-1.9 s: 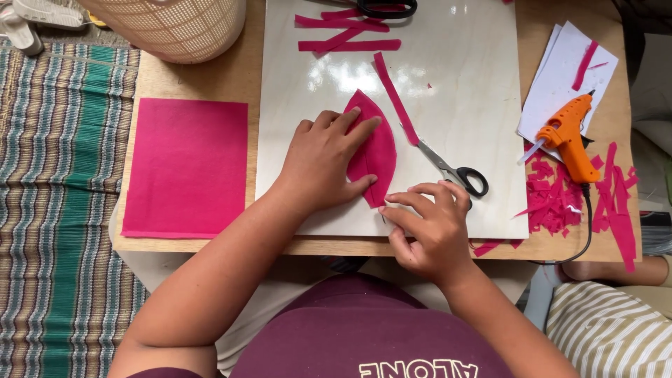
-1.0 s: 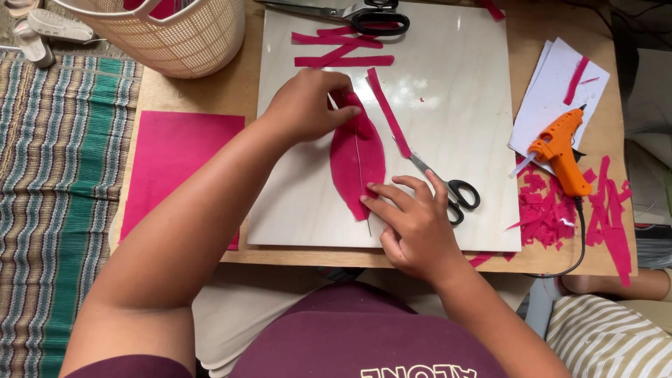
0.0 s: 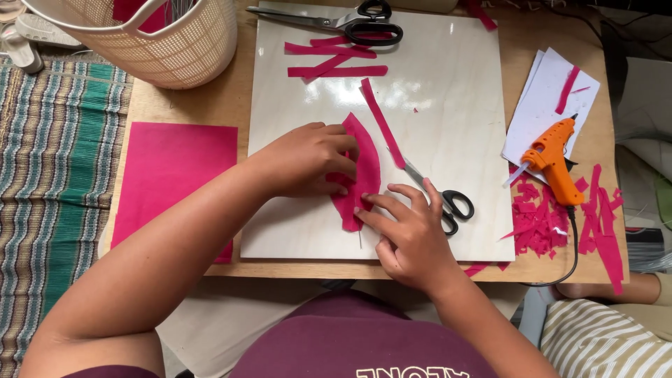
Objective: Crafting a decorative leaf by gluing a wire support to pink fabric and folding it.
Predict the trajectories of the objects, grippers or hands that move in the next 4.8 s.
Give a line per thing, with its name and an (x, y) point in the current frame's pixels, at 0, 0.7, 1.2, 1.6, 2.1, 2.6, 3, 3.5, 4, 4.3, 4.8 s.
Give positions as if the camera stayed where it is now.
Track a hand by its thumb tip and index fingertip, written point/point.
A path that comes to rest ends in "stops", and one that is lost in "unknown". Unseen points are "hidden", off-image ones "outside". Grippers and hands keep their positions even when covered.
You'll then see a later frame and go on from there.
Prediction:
narrow pink fabric strip: (352, 173) (352, 94) (354, 76) (349, 86) (340, 82) stops
left hand: (340, 190)/(355, 177) (341, 108)/(351, 103) (351, 133)/(351, 100) (352, 130)/(348, 94) (347, 182)/(351, 134) (358, 218)/(351, 132) (361, 227)/(352, 132) (358, 231)/(349, 130) (357, 233)/(345, 123) stops
right hand: (388, 238)/(359, 218) (387, 240)/(357, 218) (388, 239)/(358, 217) (388, 235)/(357, 216) (390, 239)/(358, 218) (389, 239)/(359, 222) (390, 240)/(356, 219) (425, 226)/(403, 181) (562, 180)/(580, 152) (548, 177)/(567, 160) (563, 174)/(584, 157)

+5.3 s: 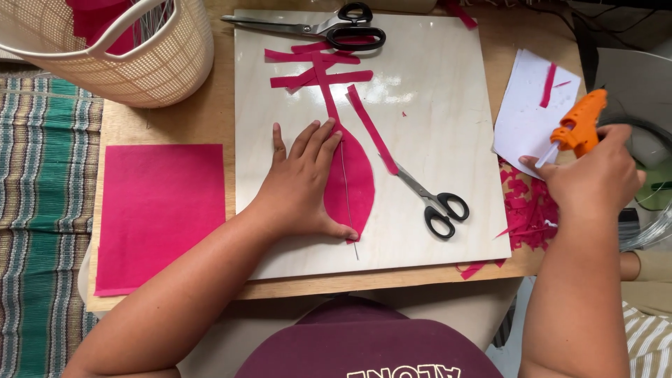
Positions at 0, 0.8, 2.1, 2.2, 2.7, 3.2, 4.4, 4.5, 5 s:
orange hot glue gun: (581, 126) (483, 134) (383, 148) (384, 148) (388, 148) (385, 154) (383, 161) stops
right hand: (521, 157)/(600, 140) (493, 150)/(472, 152) (393, 162)/(396, 169) (395, 161)/(400, 171) (398, 162)/(410, 180) (396, 167)/(411, 188) (396, 176)/(420, 199) (395, 176)/(418, 199) (400, 177)/(424, 201)

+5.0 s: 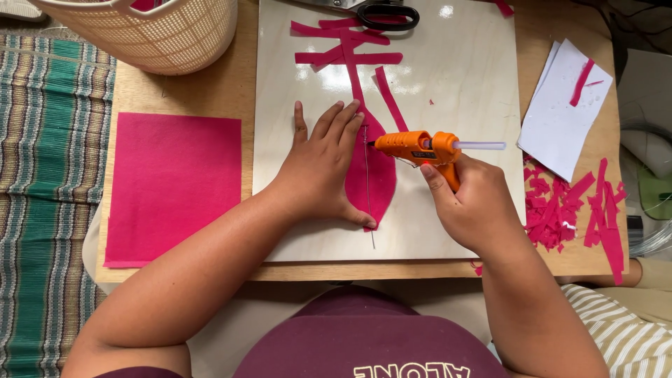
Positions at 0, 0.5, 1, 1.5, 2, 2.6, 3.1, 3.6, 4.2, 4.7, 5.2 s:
orange hot glue gun: (421, 149) (418, 154) (424, 156) (418, 160) (423, 161) (422, 164) (426, 159) (424, 159) (422, 165) stops
right hand: (428, 166)/(450, 193) (422, 171)/(445, 197) (429, 173)/(447, 197) (423, 177)/(440, 200) (428, 178)/(444, 200) (426, 182)/(444, 203) (431, 177)/(449, 202) (428, 176)/(446, 201) (428, 181)/(448, 206) (426, 181)/(444, 204) (432, 183)/(449, 205)

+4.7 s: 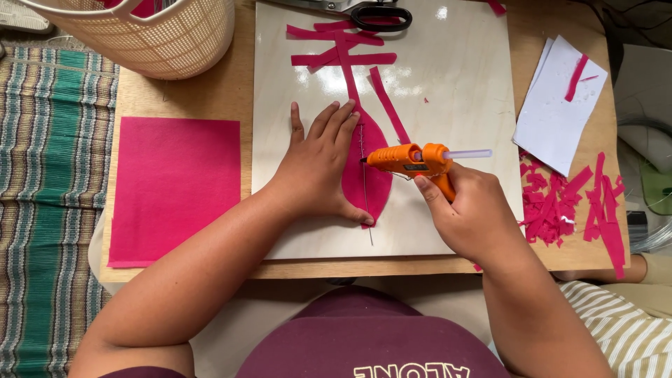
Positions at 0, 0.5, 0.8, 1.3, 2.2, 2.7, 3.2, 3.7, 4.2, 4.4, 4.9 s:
orange hot glue gun: (415, 161) (420, 162) (420, 162) (414, 168) (411, 177) (461, 172) (566, 129) (559, 135) stops
left hand: (371, 227)/(354, 116) (371, 227)/(354, 115) (372, 228)/(355, 115) (372, 228)/(354, 114) (372, 229)/(354, 115) (370, 228)/(353, 116) (370, 227)/(353, 115) (371, 227)/(354, 115) (373, 227)/(353, 111) (372, 227)/(352, 116) (373, 228)/(346, 131)
right hand: (421, 178)/(440, 200) (427, 179)/(445, 202) (427, 179)/(443, 200) (421, 185)/(435, 203) (415, 197)/(431, 200) (470, 193)/(487, 147) (569, 154)/(601, 127) (508, 152)/(515, 125) (365, 98)/(364, 98) (362, 101)/(361, 102) (362, 105)/(362, 108)

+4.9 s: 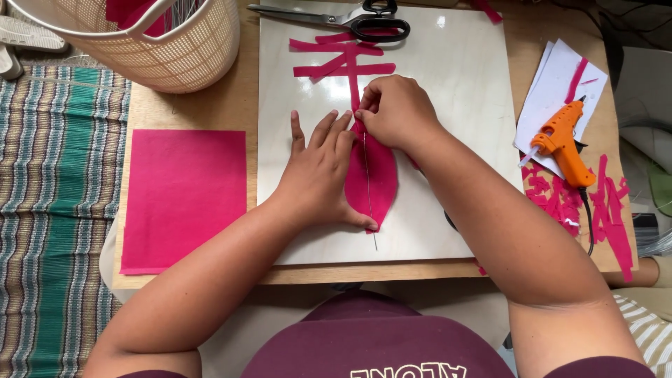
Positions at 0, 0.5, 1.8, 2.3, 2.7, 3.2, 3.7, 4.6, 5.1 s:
narrow pink fabric strip: (354, 84) (345, 96) (370, 172) (370, 171) (368, 168) (367, 168) (366, 169) (367, 182) (369, 181)
left hand: (377, 233)/(349, 139) (377, 232)/(347, 135) (377, 230)/(358, 124) stops
right hand: (363, 114)/(364, 117) (363, 124)/(368, 113) (379, 170)/(372, 169) (381, 181)/(375, 186) (386, 186)/(373, 189) (385, 183)/(375, 192) (384, 188)/(376, 198) (391, 162)/(366, 140) (389, 173)/(365, 153)

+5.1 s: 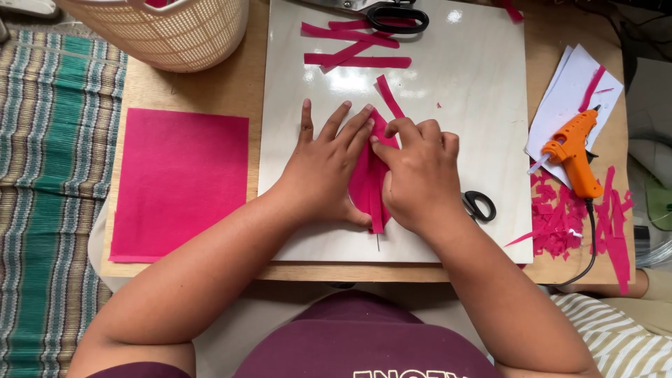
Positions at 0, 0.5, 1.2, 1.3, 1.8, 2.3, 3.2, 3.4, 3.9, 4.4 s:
narrow pink fabric strip: (375, 180) (374, 180) (374, 168) (374, 166) (374, 179) (379, 171) (375, 148) (375, 148) (377, 142) (379, 142)
left hand: (375, 228)/(370, 121) (377, 228)/(369, 128) (378, 225)/(371, 128) (378, 224)/(370, 127) (375, 225)/(371, 128) (386, 193)/(370, 127) (380, 211)/(365, 125) (381, 215)/(366, 131) (374, 210)/(377, 162) (379, 213)/(376, 167)
right hand: (396, 172)/(372, 150) (401, 191)/(375, 165) (396, 206)/(372, 177) (394, 205)/(372, 178) (412, 206)/(381, 185) (399, 201)/(392, 179) (387, 142)/(385, 136) (385, 140)/(382, 137) (383, 143)/(383, 139) (458, 118)/(470, 96)

